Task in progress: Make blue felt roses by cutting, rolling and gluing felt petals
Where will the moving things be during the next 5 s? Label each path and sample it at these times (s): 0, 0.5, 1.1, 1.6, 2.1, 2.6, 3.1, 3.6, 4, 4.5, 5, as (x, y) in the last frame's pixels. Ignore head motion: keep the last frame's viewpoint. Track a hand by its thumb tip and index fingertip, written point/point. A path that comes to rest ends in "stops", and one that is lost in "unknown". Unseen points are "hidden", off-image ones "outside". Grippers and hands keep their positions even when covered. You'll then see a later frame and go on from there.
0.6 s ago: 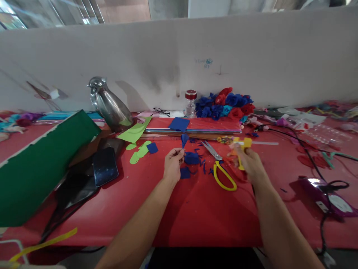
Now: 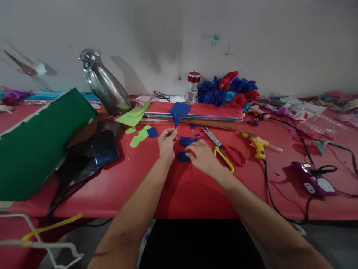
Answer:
rolled blue felt rose: (176, 120) (180, 121) (195, 126) (196, 128) (192, 128) (188, 127) (193, 127) (192, 127) (190, 128) (187, 127) (187, 128)
blue felt petal: (183, 157) (191, 142) (201, 129) (201, 129) (194, 131) (188, 133) (188, 133) (188, 133) (189, 130) hidden hidden
left hand: (178, 131)/(176, 133) (183, 133)/(180, 134) (194, 138)/(191, 140) (195, 136)/(192, 141) (191, 135)/(188, 140) (189, 139)/(186, 141) (190, 140)/(185, 137) (190, 138)/(189, 137) (191, 136)/(189, 136) (192, 137)/(191, 134) (194, 138)/(191, 135)
right hand: (189, 154)/(186, 154) (190, 140)/(191, 140) (198, 133)/(201, 134) (197, 133)/(201, 135) (201, 130)/(201, 134) (190, 139)/(189, 137) (190, 139)/(190, 140) (190, 139)/(189, 139) stops

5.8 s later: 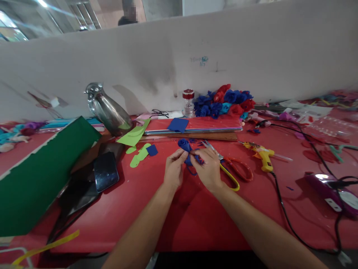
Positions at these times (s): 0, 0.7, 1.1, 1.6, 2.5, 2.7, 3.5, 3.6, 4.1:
rolled blue felt rose: (184, 144) (183, 150) (183, 148) (186, 144) (191, 145) (192, 145) (197, 149) (198, 150) (199, 152)
left hand: (189, 153)/(187, 152) (192, 157)/(188, 152) (190, 155)/(188, 154) (191, 154)/(191, 156) (192, 154)/(187, 154) (192, 155)/(187, 155) (196, 158)/(192, 157) stops
right hand: (192, 155)/(190, 156) (192, 156)/(188, 156) (193, 157)/(188, 157) (194, 153)/(192, 151) (193, 152)/(195, 154) (197, 149)/(198, 150) (201, 145)/(200, 148) stops

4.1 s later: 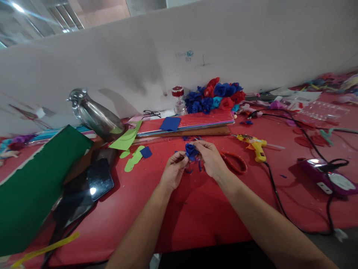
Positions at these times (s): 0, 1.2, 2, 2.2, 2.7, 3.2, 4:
rolled blue felt rose: (191, 150) (185, 145) (183, 144) (176, 144) stops
left hand: (190, 159)/(187, 156) (186, 156)/(182, 156) (184, 154)/(181, 154) (181, 153)/(176, 152) (179, 151)/(176, 150) (177, 150)/(177, 150) (180, 152)/(178, 150)
right hand: (191, 143)/(191, 148) (189, 144)/(188, 151) (189, 146)/(188, 146) (181, 155)/(181, 152) (181, 156)/(180, 154) (182, 155)/(181, 153) (187, 151)/(186, 150)

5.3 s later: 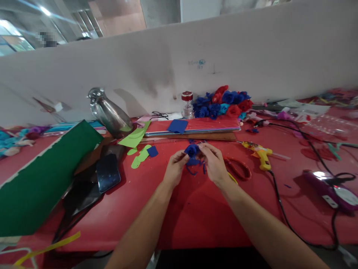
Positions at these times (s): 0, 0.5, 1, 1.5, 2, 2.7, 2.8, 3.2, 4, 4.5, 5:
rolled blue felt rose: (192, 150) (186, 146) (180, 145) (189, 150) (190, 151) (187, 147) (183, 144) (181, 142) (181, 145) (175, 141) (180, 146)
blue felt petal: hidden hidden hidden hidden hidden (192, 160) (192, 160) (192, 160) (192, 160) (186, 158) (183, 159)
left hand: (191, 157)/(191, 155) (187, 152)/(185, 154) (182, 151)/(180, 152) (190, 156)/(188, 154) (191, 156)/(190, 156) (187, 154)/(184, 154) (184, 152)/(181, 154) (184, 151)/(181, 152) (184, 152)/(181, 150) (178, 149)/(174, 150) (183, 152)/(180, 151)
right hand: (200, 146)/(197, 150) (205, 141)/(198, 148) (195, 148)/(193, 152) (194, 149)/(191, 150) (196, 147)/(194, 151) (206, 143)/(202, 145) (203, 144)/(199, 147) (193, 151)/(190, 154) (200, 153)/(197, 152) (188, 163)/(187, 159) (185, 164)/(183, 162)

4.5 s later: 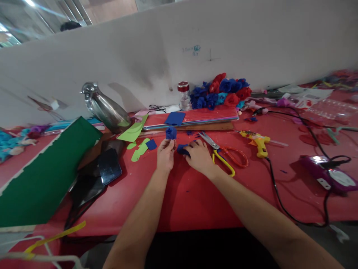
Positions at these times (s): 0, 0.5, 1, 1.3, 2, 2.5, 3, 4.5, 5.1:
rolled blue felt rose: (171, 133) (176, 138) (174, 133) (177, 134) (185, 136) (185, 137) (182, 142) (182, 143) (179, 138)
blue felt petal: (183, 149) (180, 150) (187, 142) (188, 141) (188, 145) (187, 144) (179, 150) stops
left hand: (174, 140)/(171, 142) (179, 144)/(176, 143) (177, 141)/(174, 143) (180, 142)/(177, 144) (188, 146)/(185, 148) (186, 145)/(185, 146) (185, 150)/(180, 148) (184, 150)/(180, 148) (183, 148)/(179, 146)
right hand: (186, 154)/(184, 151) (182, 155)/(180, 154) (188, 141)/(189, 139) (188, 142)/(189, 140) (188, 144)/(186, 144) (189, 144)/(186, 145) (193, 149)/(189, 147) (187, 149)/(187, 148) (190, 149)/(185, 151)

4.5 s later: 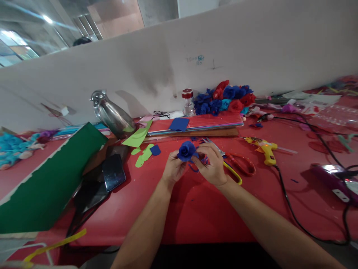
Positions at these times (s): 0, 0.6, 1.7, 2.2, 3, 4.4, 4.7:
rolled blue felt rose: (187, 149) (185, 145) (190, 148) (191, 150) (187, 144) (194, 144) (193, 145)
blue felt petal: (185, 156) (187, 157) (192, 158) (195, 157) (193, 151) hidden hidden
left hand: (190, 156)/(185, 154) (189, 154)/(185, 153) (189, 156)/(187, 153) (191, 158)/(189, 156) (188, 152)/(186, 150) (194, 153)/(192, 149) (194, 153)/(191, 147)
right hand: (193, 156)/(193, 155) (196, 155)/(191, 158) (197, 152)/(194, 156) (192, 154)/(194, 142) (192, 151)/(193, 149) (197, 148)/(193, 149) (197, 150)/(193, 150)

